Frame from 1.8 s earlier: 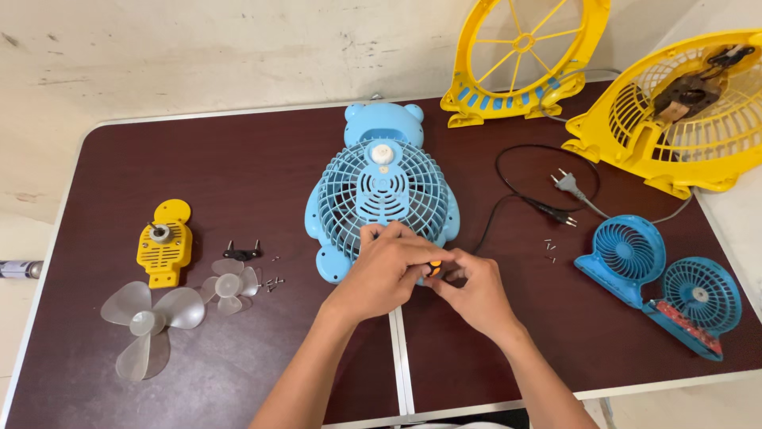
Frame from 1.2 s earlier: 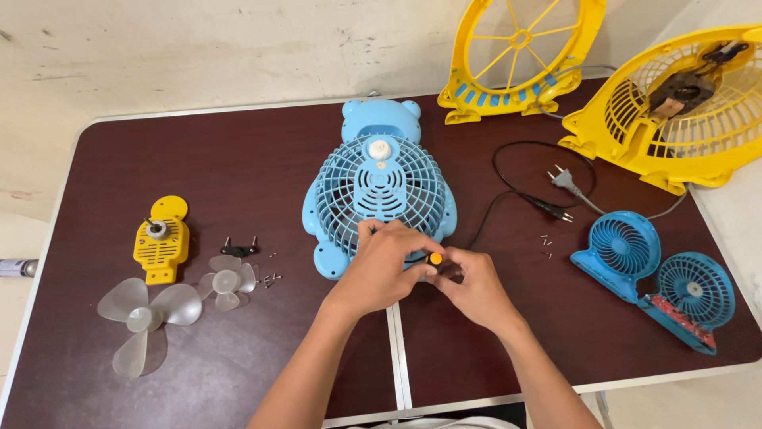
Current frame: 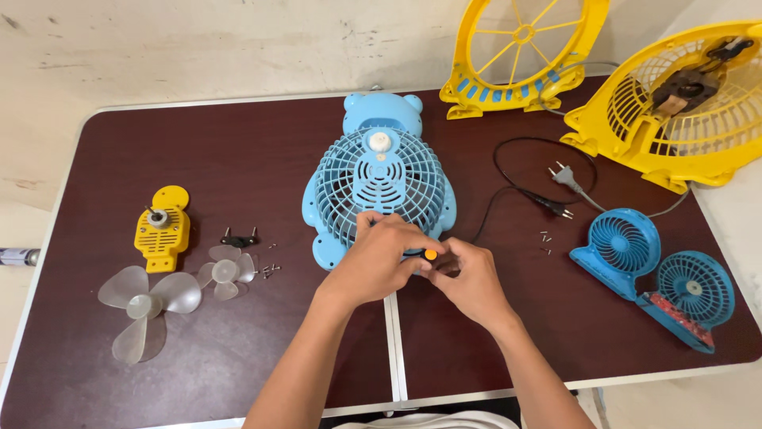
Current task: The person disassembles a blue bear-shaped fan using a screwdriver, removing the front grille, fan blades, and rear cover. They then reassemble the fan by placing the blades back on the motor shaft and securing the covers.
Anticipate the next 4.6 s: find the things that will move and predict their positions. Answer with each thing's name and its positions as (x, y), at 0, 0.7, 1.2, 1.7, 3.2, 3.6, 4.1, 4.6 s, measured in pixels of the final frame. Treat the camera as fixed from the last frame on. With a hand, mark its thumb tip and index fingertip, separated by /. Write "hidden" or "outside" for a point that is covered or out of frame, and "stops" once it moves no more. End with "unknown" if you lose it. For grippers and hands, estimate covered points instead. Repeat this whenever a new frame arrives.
left hand: (427, 271)/(440, 256) (436, 264)/(448, 239) (450, 268)/(428, 253) (438, 261)/(446, 252) (434, 263)/(441, 249) (447, 266)/(427, 250) (443, 265)/(438, 250) (453, 272)/(419, 252)

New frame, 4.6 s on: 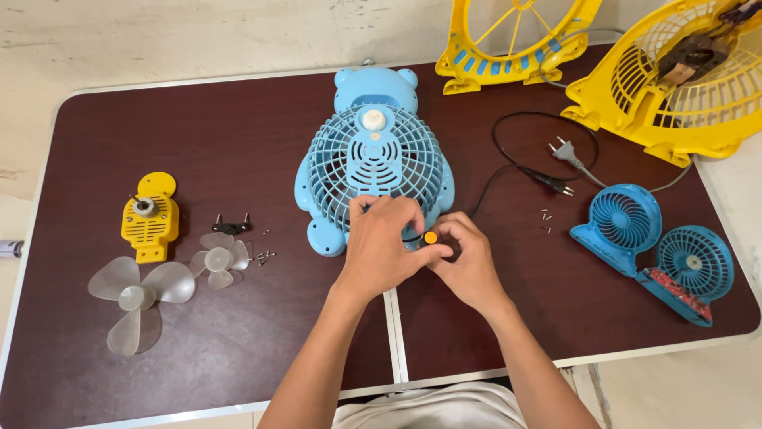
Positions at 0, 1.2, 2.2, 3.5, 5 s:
orange and black screwdriver: (430, 238) (433, 235) (433, 233) (463, 205) (535, 201)
left hand: (449, 254)/(414, 234) (432, 247)/(430, 233) (433, 247)/(429, 231) (468, 217)/(458, 196) (536, 210)/(532, 189)
right hand: (424, 255)/(432, 236) (428, 251)/(426, 236) (438, 255)/(438, 233) (484, 245)/(484, 237) (510, 228)/(513, 211)

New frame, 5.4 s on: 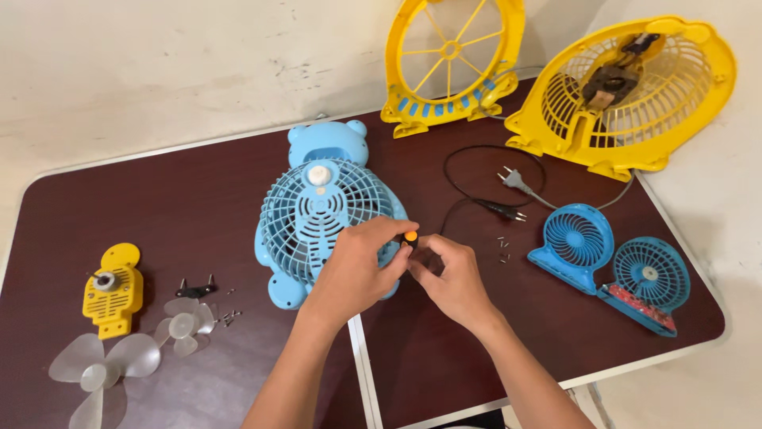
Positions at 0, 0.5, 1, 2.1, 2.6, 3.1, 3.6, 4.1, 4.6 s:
orange and black screwdriver: (410, 238) (394, 248) (393, 256) (302, 216) (299, 236) (294, 223) (304, 220) (336, 240) (335, 239)
left hand: (408, 251)/(414, 225) (387, 263)/(393, 244) (384, 268)/(397, 251) (312, 230)/(306, 202) (345, 276)/(287, 223) (328, 263)/(286, 204) (323, 263)/(293, 203) (340, 273)/(324, 219) (338, 272)/(321, 219)
right hand: (409, 262)/(410, 248) (392, 269)/(394, 255) (392, 271)/(395, 257) (383, 239)/(373, 201) (373, 246)/(351, 196) (376, 254)/(370, 202) (377, 271)/(378, 264) (381, 278)/(379, 278) (383, 280)/(378, 272)

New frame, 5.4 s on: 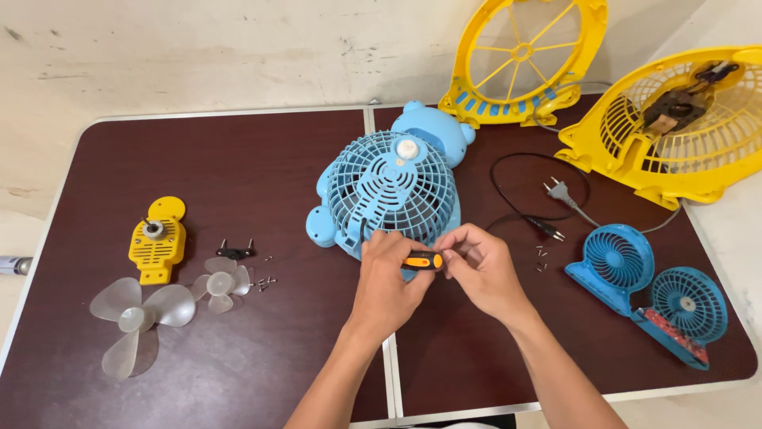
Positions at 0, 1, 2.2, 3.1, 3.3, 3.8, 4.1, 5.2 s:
orange and black screwdriver: (421, 261) (427, 235) (361, 222) (381, 242) (382, 241) (363, 229) (355, 219) (334, 198)
black power cord with plug: (519, 214) (519, 214) (524, 215) (492, 210) (479, 181) (455, 182) (448, 182) (459, 204)
left hand: (432, 268)/(429, 257) (443, 240)/(439, 224) (393, 232)/(381, 223) (399, 250)/(390, 245) (396, 249)/(388, 246) (377, 243)/(365, 232) (365, 236)/(353, 225) (349, 220)/(334, 208)
right hand: (446, 252)/(445, 251) (461, 268)/(459, 259) (445, 235)/(453, 232) (492, 216)/(492, 202) (470, 193)/(467, 154) (435, 190)/(428, 167) (432, 197)/(430, 174) (446, 221)/(464, 208)

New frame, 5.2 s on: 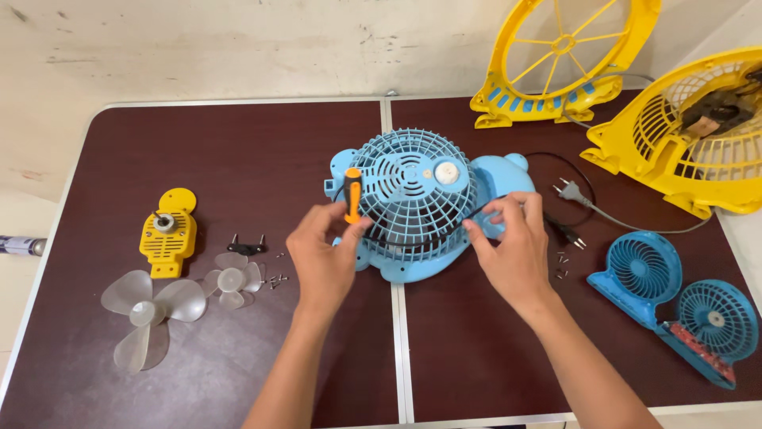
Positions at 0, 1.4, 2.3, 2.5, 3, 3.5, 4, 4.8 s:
orange and black screwdriver: (352, 197) (403, 250) stops
black power cord with plug: (482, 209) (501, 216) stops
left hand: (368, 220)/(352, 208) (402, 267)/(394, 251) (406, 266)/(409, 237) (406, 264)/(409, 244) (398, 263)/(414, 242) (409, 265)/(401, 247) (406, 265)/(412, 232) (422, 264)/(396, 250)
right hand: (468, 225)/(488, 213) (402, 261)/(401, 243) (409, 264)/(401, 245) (408, 264)/(405, 246) (401, 265)/(410, 249) (414, 265)/(401, 247) (404, 262)/(411, 249) (408, 267)/(422, 245)

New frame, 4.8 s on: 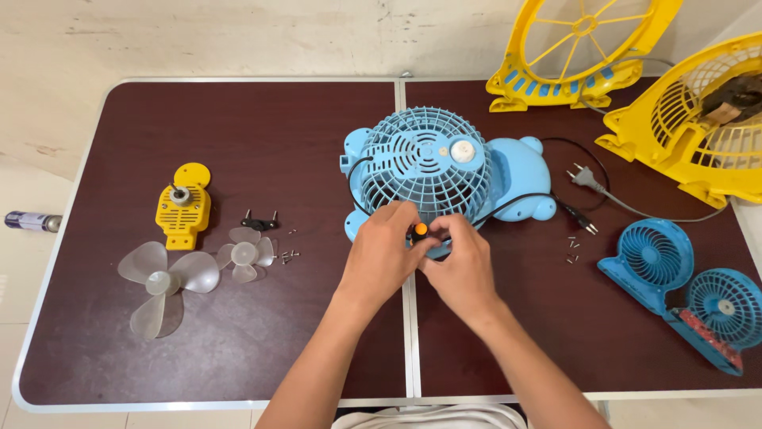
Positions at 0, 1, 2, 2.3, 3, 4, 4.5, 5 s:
left hand: (435, 243)/(410, 228) (433, 245)/(408, 233) (421, 239)/(431, 222) (435, 245)/(410, 233) (427, 242)/(409, 230) (429, 244)/(414, 231) (432, 241)/(420, 229) (421, 240)/(424, 221)

